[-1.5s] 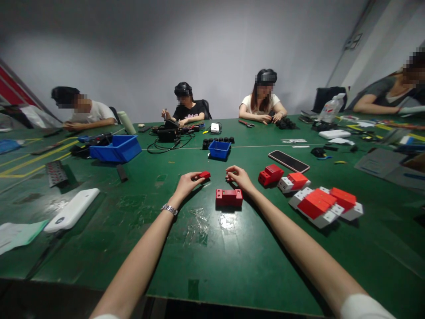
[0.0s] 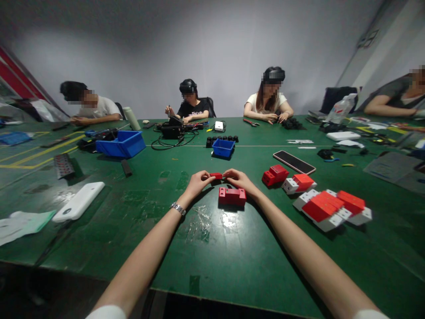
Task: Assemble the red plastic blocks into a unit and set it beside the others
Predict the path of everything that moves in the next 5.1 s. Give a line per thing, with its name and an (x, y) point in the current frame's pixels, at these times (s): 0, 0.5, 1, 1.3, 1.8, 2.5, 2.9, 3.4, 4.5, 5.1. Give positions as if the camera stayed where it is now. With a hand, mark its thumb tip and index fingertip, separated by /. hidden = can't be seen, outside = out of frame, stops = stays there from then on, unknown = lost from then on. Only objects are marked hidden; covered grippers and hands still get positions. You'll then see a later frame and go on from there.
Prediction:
small red plastic cover piece: (216, 176) (219, 177) (220, 176) (221, 175) (222, 177) (222, 175) (224, 173) (227, 170) (231, 167) (232, 166)
left hand: (215, 177)/(211, 180) (217, 179)/(214, 182) (218, 181)/(216, 181) (217, 182)/(218, 180) (216, 183)/(218, 179) (216, 185)/(220, 177) (217, 186)/(222, 178) (218, 187)/(222, 186) (222, 188)/(226, 190) (223, 189)/(225, 192)
right hand: (228, 180)/(222, 176) (225, 181)/(221, 175) (226, 179)/(223, 176) (227, 177)/(224, 174) (226, 175)/(225, 173) (227, 175)/(226, 172) (228, 174)/(227, 172) (231, 171)/(229, 169) (234, 168)/(234, 167) (238, 165)/(238, 167)

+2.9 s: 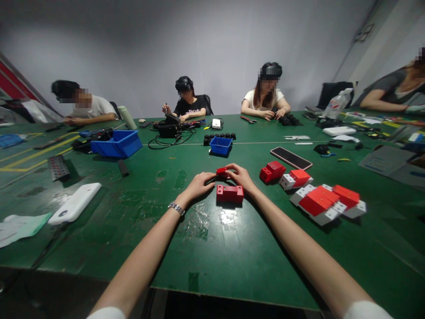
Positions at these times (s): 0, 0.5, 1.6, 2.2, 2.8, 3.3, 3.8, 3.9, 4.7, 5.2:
small red plastic cover piece: (222, 171) (224, 168) (228, 165) stops
left hand: (215, 184)/(219, 176) (215, 185)/(220, 183) (220, 186)/(223, 188) (220, 187)/(223, 189) (219, 182)/(222, 189) (221, 194)/(223, 189) (220, 187)/(223, 189) (220, 187)/(223, 189) (221, 191)/(223, 190) (219, 181)/(222, 188)
right hand: (225, 171)/(225, 170) (228, 169)/(226, 167) (232, 166)/(231, 164) (235, 163)/(235, 164) stops

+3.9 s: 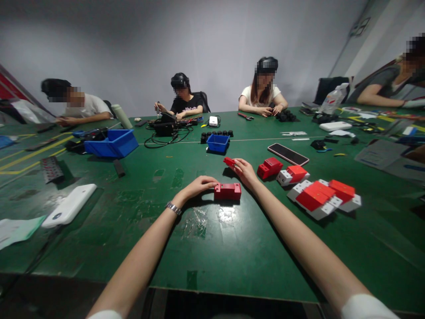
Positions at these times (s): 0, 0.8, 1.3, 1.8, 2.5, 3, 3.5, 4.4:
left hand: (218, 185)/(220, 187) (219, 189)/(220, 188) (216, 179)/(220, 186) (219, 169)/(220, 166) stops

